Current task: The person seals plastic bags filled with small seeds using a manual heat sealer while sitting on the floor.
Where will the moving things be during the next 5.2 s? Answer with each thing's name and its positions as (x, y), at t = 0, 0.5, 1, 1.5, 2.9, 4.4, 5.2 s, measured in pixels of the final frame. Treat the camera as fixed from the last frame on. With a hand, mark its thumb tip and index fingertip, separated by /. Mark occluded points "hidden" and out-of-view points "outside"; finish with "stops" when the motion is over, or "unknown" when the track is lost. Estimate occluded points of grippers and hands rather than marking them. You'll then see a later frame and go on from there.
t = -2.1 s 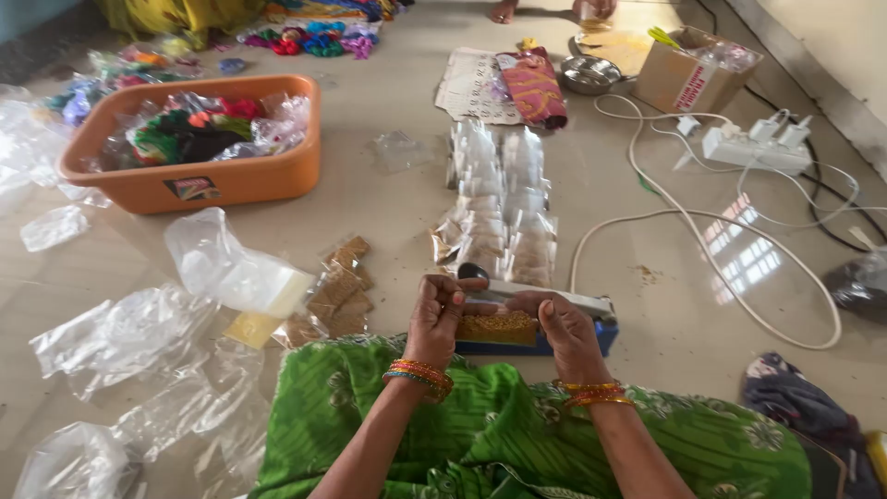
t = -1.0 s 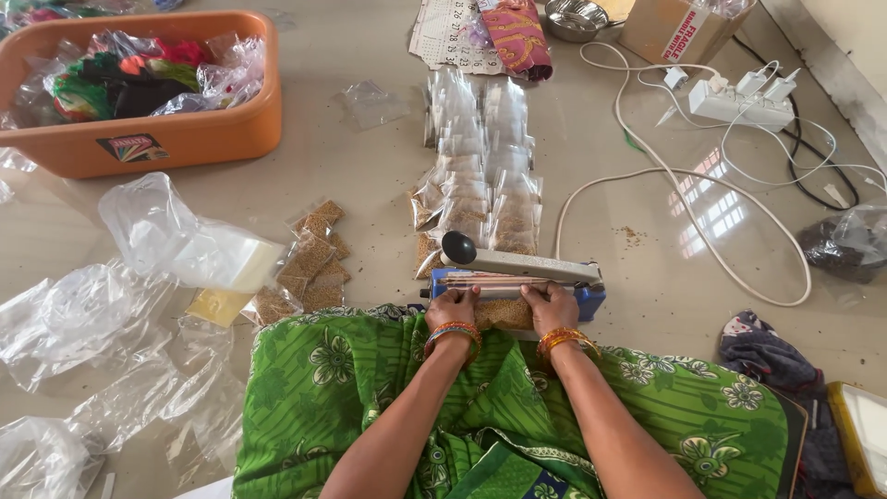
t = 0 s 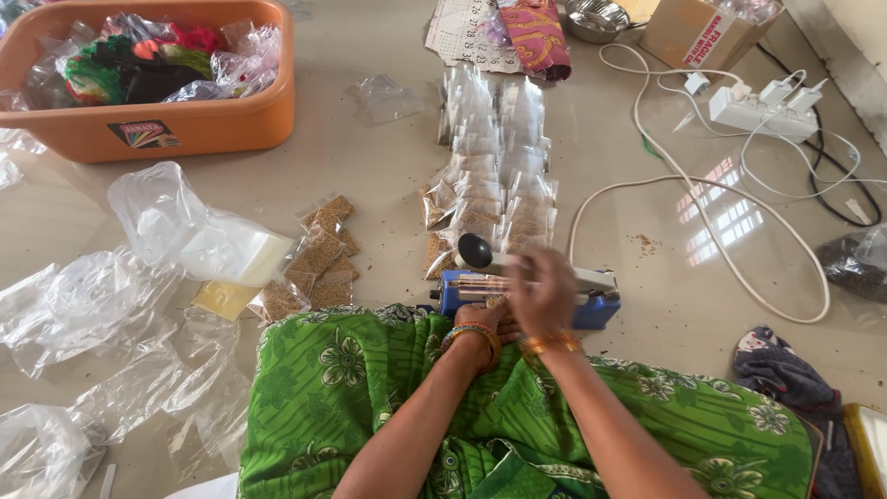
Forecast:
small clear bag of seeds: (502, 301) (523, 296) (523, 293) (511, 305) (501, 305) (324, 265) (324, 265)
left hand: (509, 295)/(509, 309) (497, 292)/(501, 302) (492, 292)/(499, 297) (495, 301)/(505, 307) (464, 291)/(494, 308) (399, 249)/(388, 239) (445, 207)/(437, 203)
right hand: (512, 257)/(520, 256) (401, 261)/(421, 235) (400, 250)/(432, 247) (517, 311)/(520, 282) (519, 311)/(534, 292) (515, 370)/(518, 368) (504, 382)/(499, 379)

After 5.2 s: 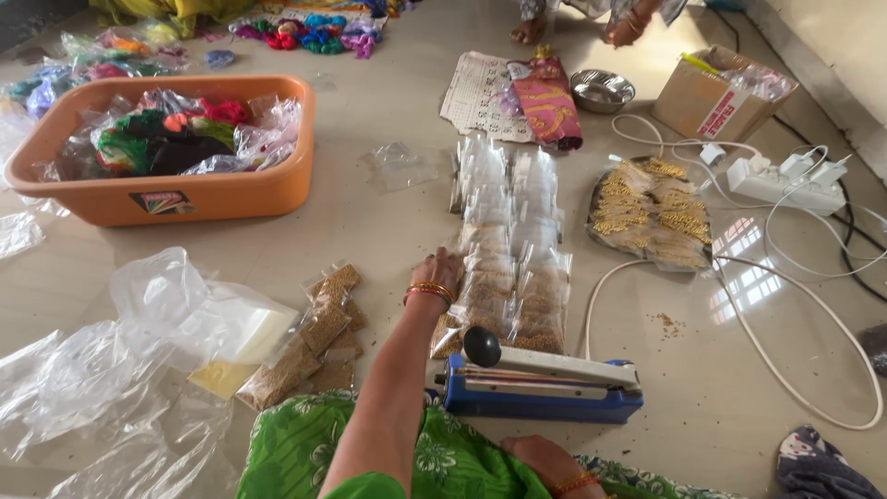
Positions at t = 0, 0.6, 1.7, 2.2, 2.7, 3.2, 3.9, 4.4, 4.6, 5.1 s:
small clear bag of seeds: hidden hidden hidden hidden (429, 334) (433, 336) (422, 339) (461, 409) (491, 401) (523, 393)
left hand: (453, 267)/(446, 262) (429, 340)/(433, 333) (437, 345)/(446, 324) (432, 340)/(435, 316) (420, 314)/(419, 302) (423, 316)/(422, 311) (403, 303)/(404, 304) (416, 343)/(421, 345) (445, 352)/(450, 356) (501, 363)/(508, 363)
right hand: (509, 462)/(504, 457) (511, 446)/(510, 441) (511, 445)/(511, 447) (510, 449)/(510, 448) (513, 456)/(511, 451) (519, 457)/(513, 453) (516, 452)/(515, 447) (511, 398)/(512, 367) (521, 391)/(512, 376) (557, 372)/(551, 368)

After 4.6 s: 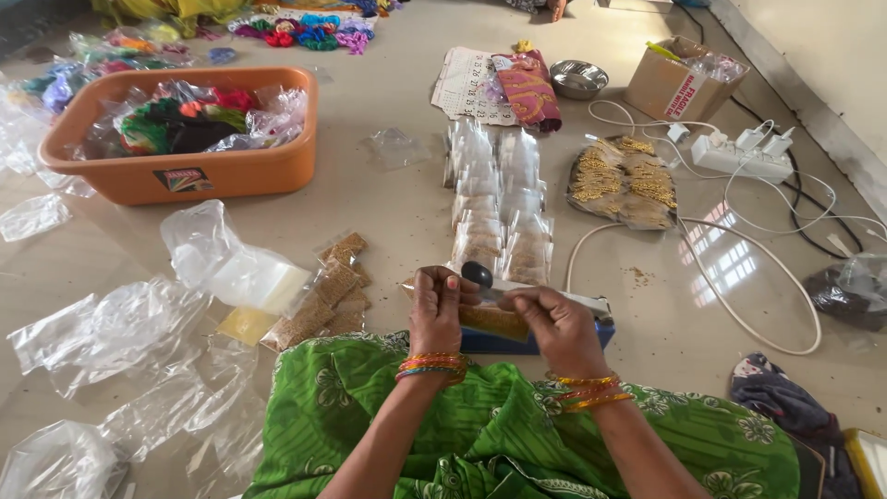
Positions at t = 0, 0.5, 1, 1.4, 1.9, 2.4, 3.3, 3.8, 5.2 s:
small clear bag of seeds: (491, 316) (518, 318) (516, 334) (524, 329) (520, 329) (527, 317) hidden hidden (397, 274)
left hand: (452, 277)/(456, 281) (497, 297)/(503, 299) (492, 315)/(482, 322) (508, 317)/(498, 335) (516, 325)/(510, 336) (506, 327)/(510, 331) (507, 317)/(513, 324) (498, 317)/(508, 335) (442, 270)/(437, 283)
right hand: (515, 306)/(508, 297) (545, 301)/(540, 299) (529, 327)/(534, 327) (539, 321)/(547, 321) (544, 293)/(553, 296) (431, 276)/(435, 244) (465, 287)/(479, 255) (512, 343)/(522, 311) (520, 358)/(531, 361)

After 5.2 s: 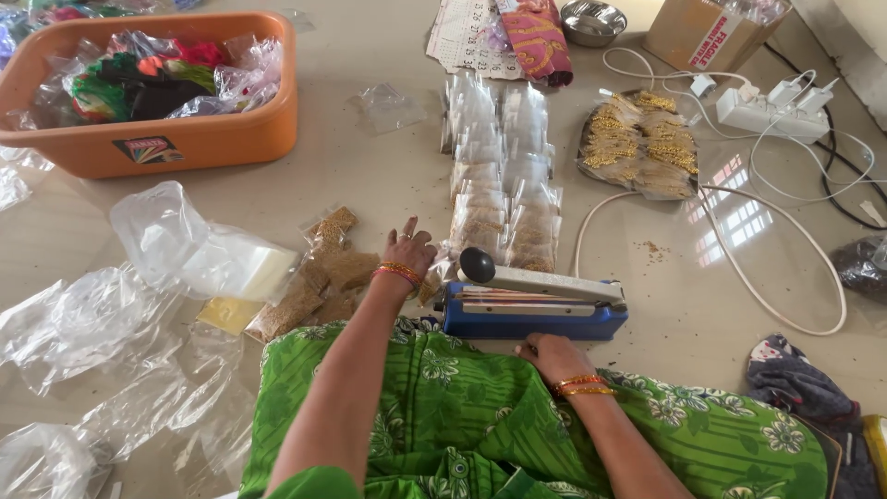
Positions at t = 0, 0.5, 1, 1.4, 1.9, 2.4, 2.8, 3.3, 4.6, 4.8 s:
small clear bag of seeds: (428, 284) (468, 319) (506, 320) (504, 315) (511, 316) (520, 315) (511, 327) (530, 304) (509, 319) (534, 319)
left hand: (431, 254)/(426, 268) (472, 319)/(458, 307) (491, 304)/(472, 287) (486, 298)/(484, 297) (486, 296)/(473, 307) (500, 302)/(498, 317) (508, 306)/(506, 320) (474, 290)/(485, 294) (494, 301)/(499, 312) (471, 294)/(490, 307)
right hand: (516, 349)/(528, 350) (500, 334)/(501, 307) (536, 307)/(531, 306) (534, 309)/(530, 309) (533, 305)/(539, 304) (542, 300)/(552, 298) (493, 266)/(506, 262) (414, 262)/(431, 245) (509, 326)/(528, 297) (489, 331)/(494, 298)

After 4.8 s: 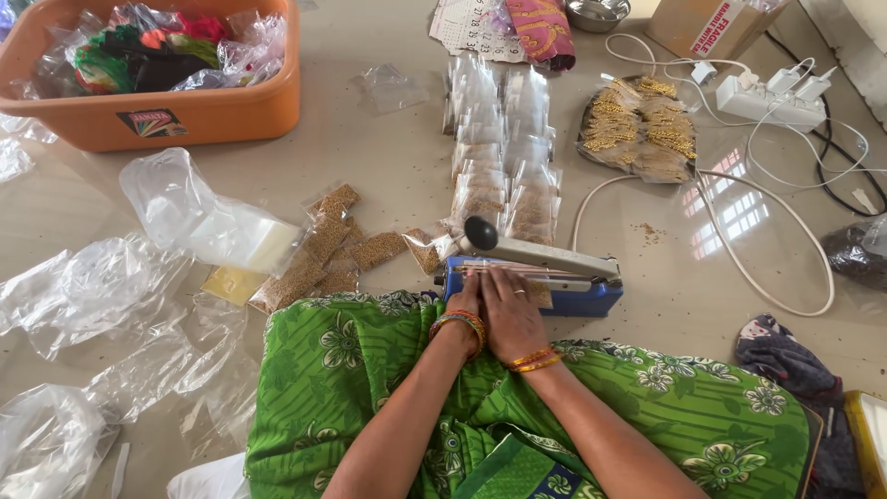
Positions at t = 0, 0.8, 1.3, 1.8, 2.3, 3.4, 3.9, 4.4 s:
small clear bag of seeds: (529, 294) (506, 289) (329, 254) (307, 255) stops
small clear bag of seeds: (425, 249) (425, 249) (425, 249) (413, 251) (398, 253) (507, 282) (502, 291) (498, 285)
left hand: (469, 269)/(487, 283) (480, 270)/(493, 288) (331, 261)/(333, 263) (438, 229)/(451, 227) (418, 234)/(420, 235) (498, 269)/(501, 266) (477, 269)/(476, 271) (479, 272)/(484, 271)
right hand: (486, 302)/(492, 271) (493, 298)/(497, 274) (524, 312)/(534, 317) (509, 326)/(520, 330) (508, 317)/(519, 320) (534, 273)/(523, 271) (521, 284)/(521, 285) (526, 288)/(524, 280)

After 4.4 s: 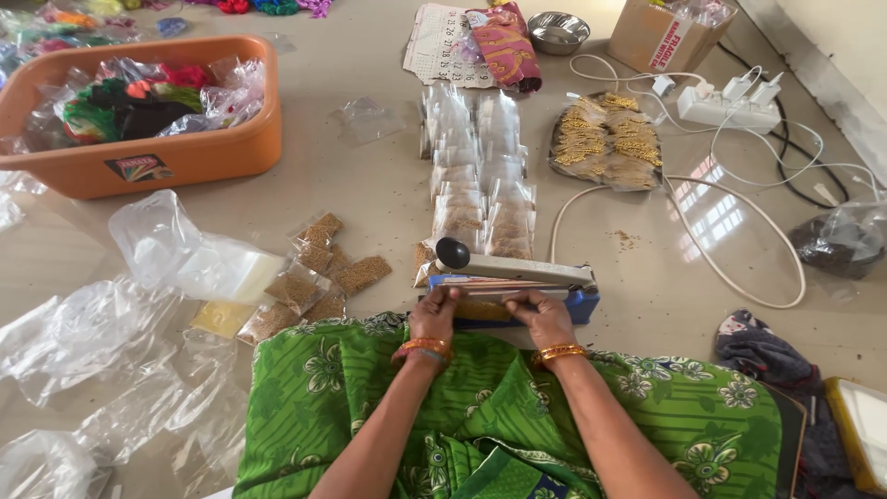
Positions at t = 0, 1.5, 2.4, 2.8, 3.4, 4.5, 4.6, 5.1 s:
small clear bag of seeds: (482, 305) (503, 310) (506, 300) (507, 298) (489, 309) (499, 312) (506, 312) (300, 296)
left hand: (463, 293)/(468, 292) (486, 301)/(483, 312) (474, 298)/(478, 304) (471, 295)/(475, 300) (481, 300)/(487, 305) (490, 311)/(488, 317) (491, 316)/(484, 323) (370, 271)/(373, 243)
right hand: (509, 306)/(507, 299) (528, 294)/(538, 296) (394, 268)/(415, 260) (391, 262)/(419, 261) (473, 304)/(478, 275) (526, 305)/(538, 301) (540, 297)/(549, 299) (513, 344)/(526, 346)

